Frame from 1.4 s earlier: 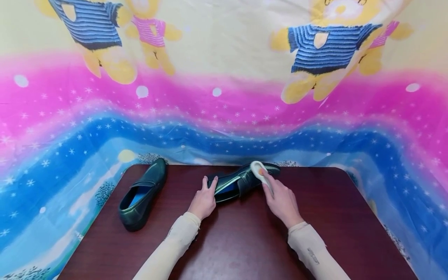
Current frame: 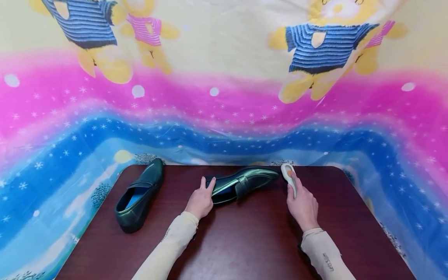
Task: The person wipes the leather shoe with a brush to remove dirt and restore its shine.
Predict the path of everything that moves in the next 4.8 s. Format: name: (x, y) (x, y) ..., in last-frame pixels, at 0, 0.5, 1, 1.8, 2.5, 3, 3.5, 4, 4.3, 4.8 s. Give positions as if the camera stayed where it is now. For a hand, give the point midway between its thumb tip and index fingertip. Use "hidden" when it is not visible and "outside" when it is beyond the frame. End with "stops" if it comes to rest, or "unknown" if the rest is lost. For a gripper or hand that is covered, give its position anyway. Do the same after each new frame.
white shoe brush: (290, 178) (257, 173) (288, 177) (262, 168) (279, 169) (276, 171) (287, 178) (274, 165) (283, 171) (290, 181)
left hand: (215, 188) (213, 186) (214, 184) (214, 185) (214, 182) (214, 180) stops
right hand: (292, 178) (261, 176) (291, 180) (266, 171) (283, 172) (281, 173) (291, 180) (279, 167) (287, 171) (293, 182)

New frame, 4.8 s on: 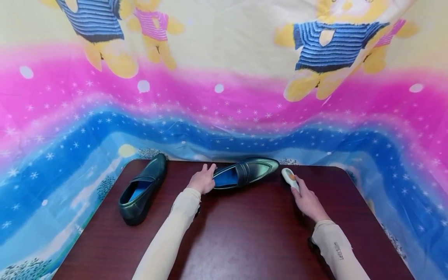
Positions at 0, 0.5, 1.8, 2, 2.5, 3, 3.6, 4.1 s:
dark green leather loafer: (239, 175) (234, 175) (185, 193) (183, 194) (173, 190) (171, 188) stops
white shoe brush: (292, 180) (302, 177) (314, 180) (314, 180) (313, 179) (311, 180) stops
left hand: (216, 174) (212, 174) (173, 208) (171, 205) (167, 204) (165, 202) stops
right hand: (296, 181) (308, 177) (321, 181) (321, 181) (320, 181) (318, 184) stops

